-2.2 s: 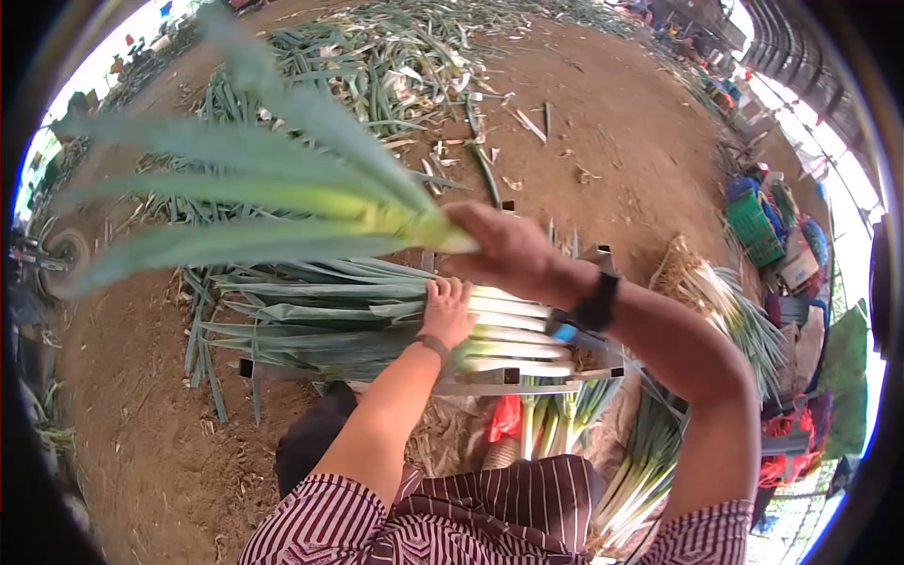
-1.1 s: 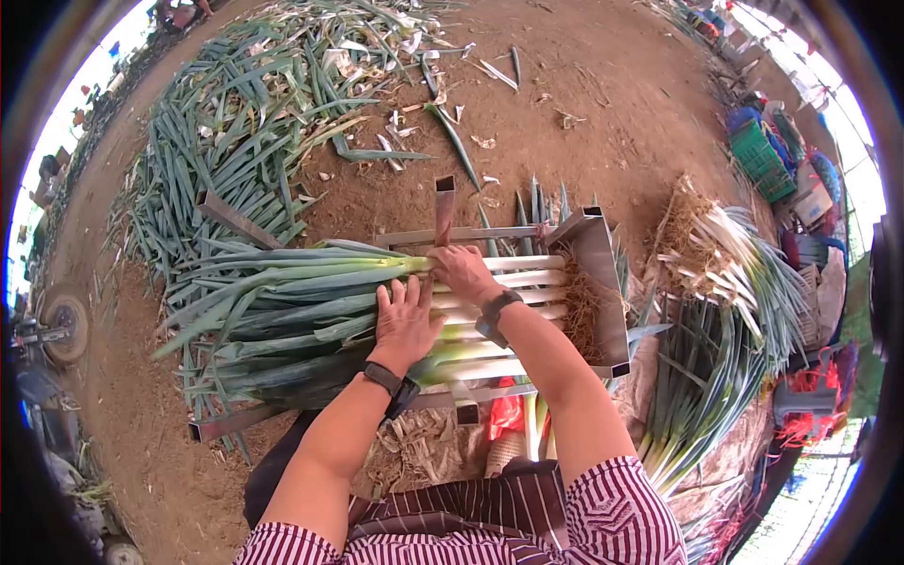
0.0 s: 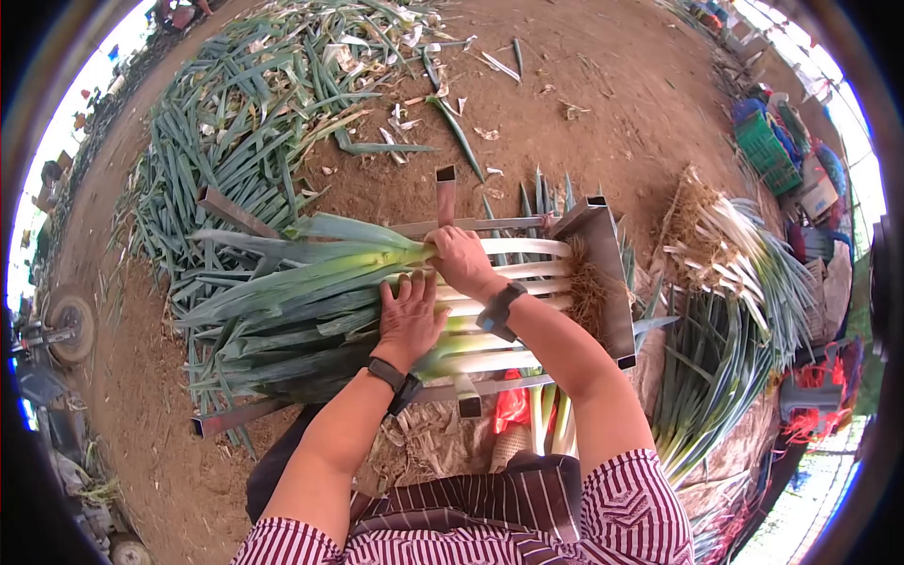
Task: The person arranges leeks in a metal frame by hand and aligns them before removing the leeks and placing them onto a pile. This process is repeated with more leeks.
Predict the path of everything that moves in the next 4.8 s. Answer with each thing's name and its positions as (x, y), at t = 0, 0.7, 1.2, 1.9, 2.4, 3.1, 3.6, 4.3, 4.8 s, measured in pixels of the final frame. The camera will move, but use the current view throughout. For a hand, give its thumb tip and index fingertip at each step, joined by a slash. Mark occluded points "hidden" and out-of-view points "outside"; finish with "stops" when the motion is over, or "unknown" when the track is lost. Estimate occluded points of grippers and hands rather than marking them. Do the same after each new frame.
left hand: (445, 311)/(431, 273) (443, 312)/(431, 274) (442, 312)/(429, 283) (434, 278)/(424, 259) (289, 296)/(282, 286) (225, 313)/(224, 299) (206, 332)/(198, 318) (281, 276)/(275, 270) (260, 288)/(249, 286)
right hand: (433, 261)/(430, 243) (443, 266)/(420, 246) (429, 269)/(425, 246) (492, 270)/(502, 262) stops

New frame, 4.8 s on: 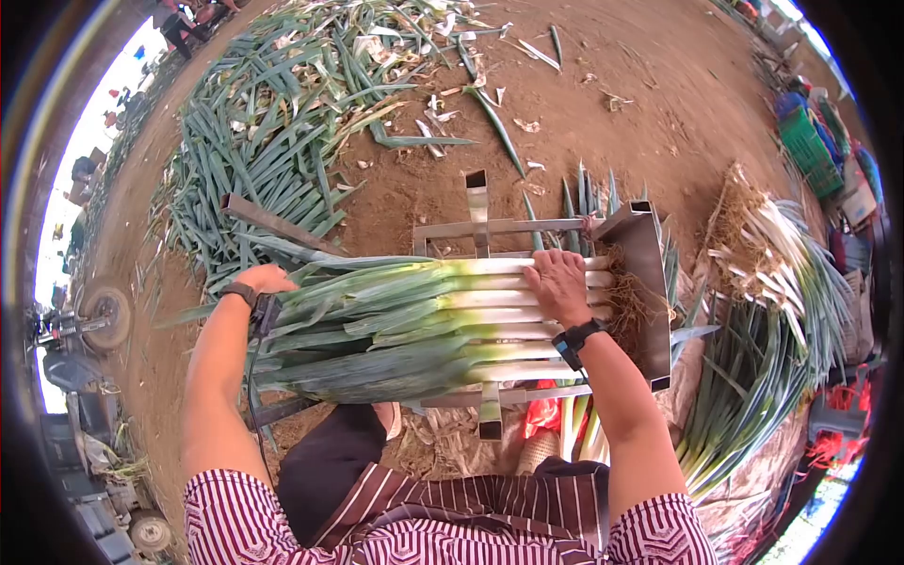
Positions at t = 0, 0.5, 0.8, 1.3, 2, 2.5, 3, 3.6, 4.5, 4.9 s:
long leek with green leaves: hidden hidden hidden hidden hidden (730, 478) (703, 463) (717, 444) (610, 284) (413, 271)
left hand: (291, 288)/(282, 285) (249, 277)/(247, 275) (357, 271)/(353, 270) (488, 287)/(474, 263) (483, 286)/(474, 260) (469, 276)/(466, 251) (463, 273)/(461, 247) (466, 274)/(462, 249) (482, 282)/(471, 259) (486, 284)/(474, 249)
right hand: (531, 271)/(542, 266) (528, 271)/(538, 263) (535, 277)/(544, 270) (528, 274)/(539, 269) (525, 275)/(539, 262) (555, 392)/(553, 375) (679, 478)/(690, 480) (684, 463)/(682, 465) (642, 405)/(677, 356) (489, 272)/(474, 247)

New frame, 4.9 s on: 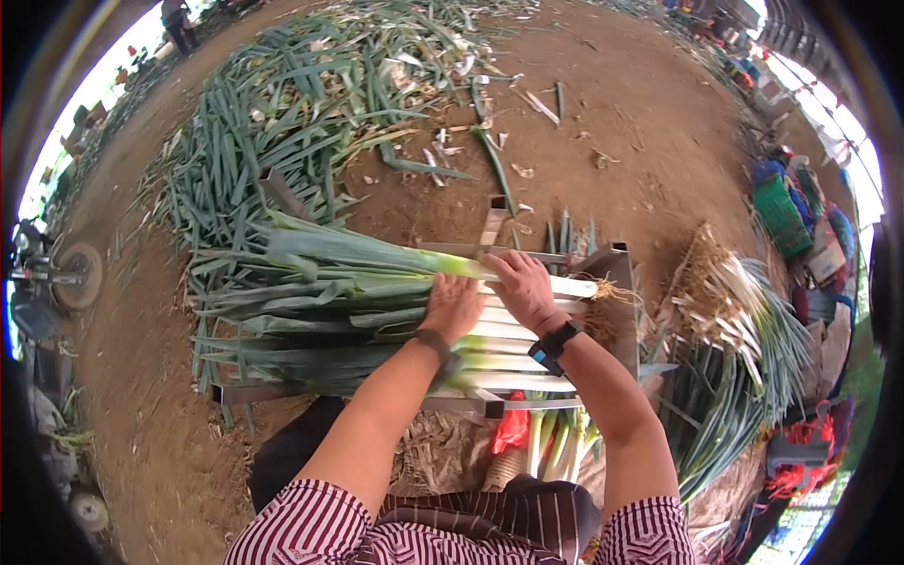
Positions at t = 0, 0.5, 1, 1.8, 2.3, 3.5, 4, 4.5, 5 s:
long leek with green leaves: (445, 264) (471, 263) (468, 266) (439, 267) (444, 268) (465, 270) (467, 266) (463, 270) (448, 278)
left hand: (481, 299)/(475, 267) (480, 298)/(475, 272) (485, 304)/(474, 279) (487, 302)/(468, 266) (486, 303)/(467, 264) (488, 302)/(468, 260) (487, 303)/(471, 253) (485, 304)/(470, 253) (477, 311)/(477, 292)
right hand: (493, 283)/(485, 259) (498, 277)/(486, 258) (501, 274)/(494, 266) (501, 276)/(498, 273) (517, 279)/(526, 280) (527, 280)/(529, 281) (519, 278)/(534, 277) (528, 284)/(542, 278) (521, 377)/(531, 375)

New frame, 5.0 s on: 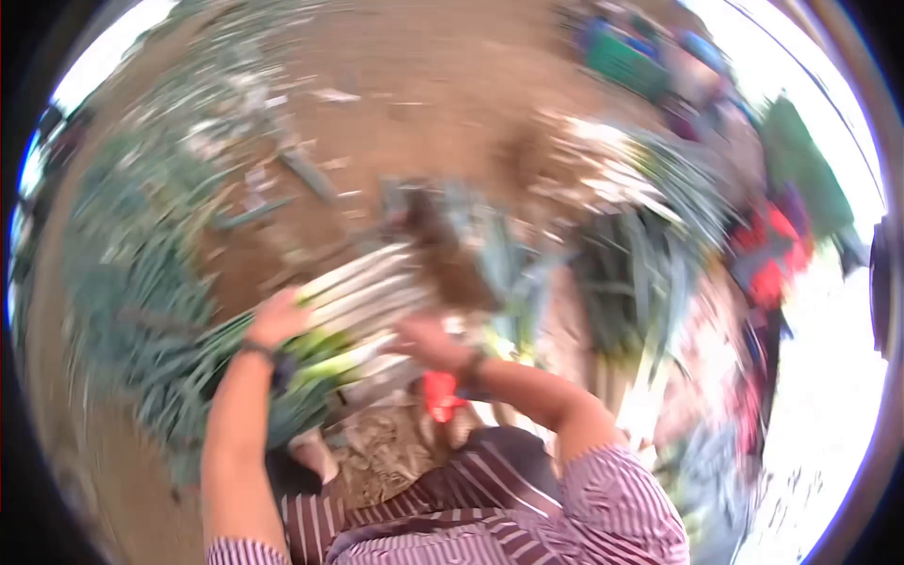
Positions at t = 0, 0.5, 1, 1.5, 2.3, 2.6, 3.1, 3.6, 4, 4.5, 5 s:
long leek with green leaves: hidden (648, 362) (651, 351) (647, 340) (658, 426) (666, 424) (190, 195) (146, 359) (191, 323) (243, 311) (280, 282)
right hand: (388, 349)/(401, 341) (521, 383)/(517, 379) (626, 380)/(643, 376) (617, 373)/(622, 374) (634, 460)/(651, 446) (655, 439)/(672, 419) (355, 310)/(360, 226) (220, 335)/(200, 315) (267, 297)/(249, 282) (315, 286)/(298, 273) (339, 270)/(330, 257)

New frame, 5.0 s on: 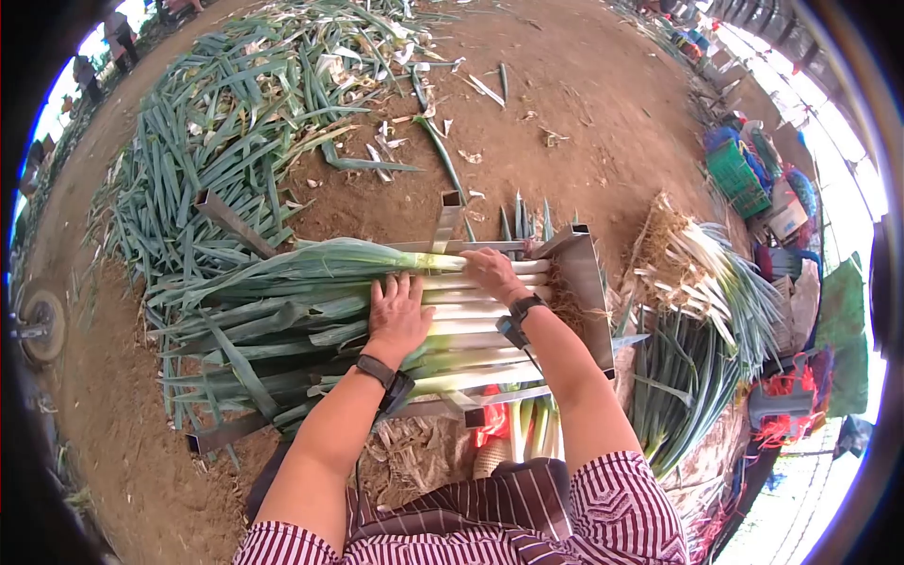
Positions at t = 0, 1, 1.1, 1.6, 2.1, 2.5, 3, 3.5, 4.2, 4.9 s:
long leek with green leaves: (417, 261) (402, 265) (402, 265) (414, 265) (401, 259) (416, 259) (378, 279) (418, 266) (430, 266) (429, 270)
left hand: (430, 309)/(415, 276) (412, 301)/(407, 288) (412, 298)/(408, 286) (410, 298)/(406, 290) (408, 302)/(405, 285) (408, 302)/(404, 285) (415, 305)/(405, 302) (410, 302)/(408, 289) (412, 300)/(408, 282) (420, 291)/(416, 260)
right hand: (465, 272)/(462, 255) (455, 270)/(455, 263) (455, 270)/(455, 264) (463, 269)/(464, 262) (458, 271)/(469, 255) (469, 278)/(482, 258) (442, 287)/(452, 270) (449, 278)/(448, 259) (457, 268)/(455, 269) (464, 332)/(474, 289)

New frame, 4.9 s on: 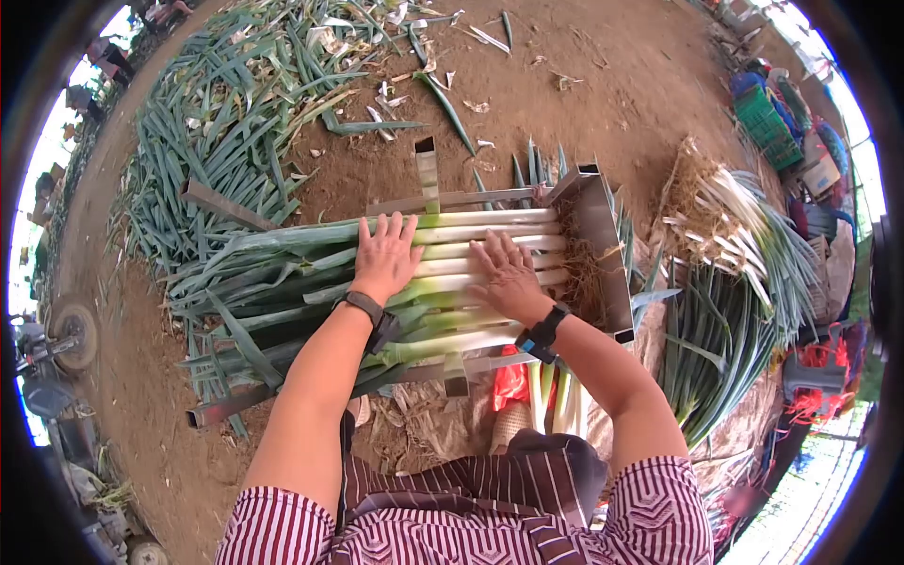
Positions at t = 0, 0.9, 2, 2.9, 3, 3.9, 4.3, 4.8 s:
left hand: (417, 249)/(411, 217) (432, 356)/(437, 338) (432, 326)/(439, 296) (430, 290)/(421, 256) (428, 291)/(421, 258) (408, 245)/(398, 226) (413, 252)/(401, 232) (413, 254)/(401, 242)
right hand: (468, 290)/(476, 243) (519, 339)/(517, 325) (509, 307)/(517, 278) (496, 282)/(507, 242) (485, 268)/(496, 229) (455, 245)/(459, 224) (485, 248)/(497, 239) (492, 248)/(497, 235)

